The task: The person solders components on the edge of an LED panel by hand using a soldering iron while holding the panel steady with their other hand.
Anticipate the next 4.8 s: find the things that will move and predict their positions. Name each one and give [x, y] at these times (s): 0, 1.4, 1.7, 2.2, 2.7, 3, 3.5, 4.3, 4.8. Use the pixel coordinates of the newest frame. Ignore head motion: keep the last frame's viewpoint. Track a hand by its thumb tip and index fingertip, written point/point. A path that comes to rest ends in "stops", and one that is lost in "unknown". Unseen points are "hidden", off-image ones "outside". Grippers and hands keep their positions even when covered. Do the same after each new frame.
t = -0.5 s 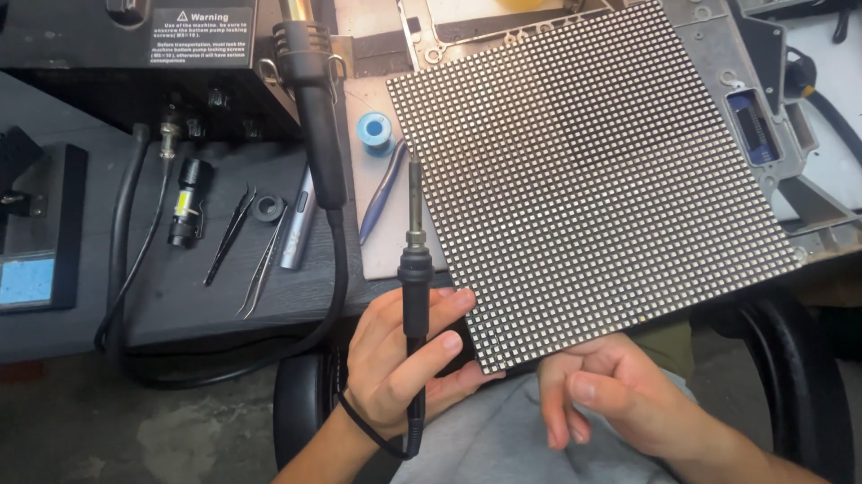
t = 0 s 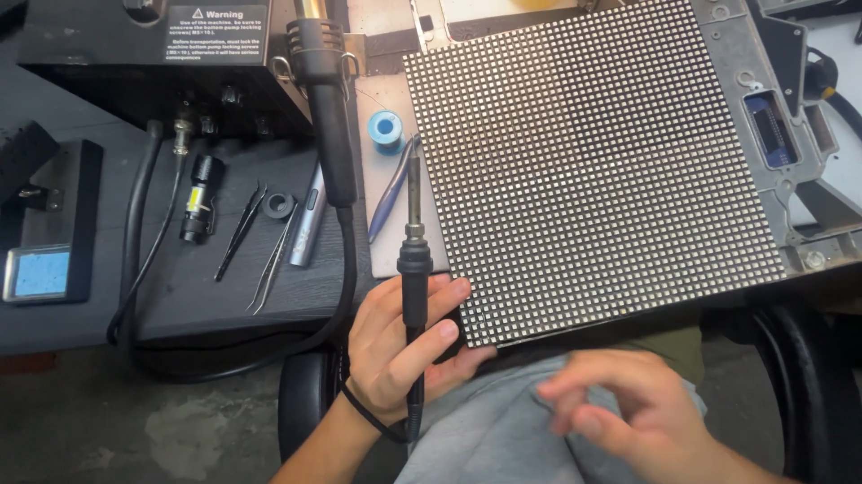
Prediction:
black soldering iron: [415, 289] [365, 373] [359, 368] [355, 367] [351, 367] [350, 369] [348, 371] [351, 386] [354, 385]
square LED panel: [590, 168] [575, 156] [568, 164] stops
left hand: [490, 351]/[448, 331] [346, 387]/[326, 375] [344, 380]/[324, 370] [344, 376]/[323, 369] [338, 382]/[321, 370] [339, 384]/[321, 373] [336, 391]/[320, 374] [329, 400]/[324, 389] [335, 405]/[326, 389]
right hand: [581, 419]/[543, 393] [506, 343]/[520, 293] [503, 344]/[520, 294] [503, 346]/[520, 296] [503, 350]/[522, 297] [502, 352]/[520, 297] stops

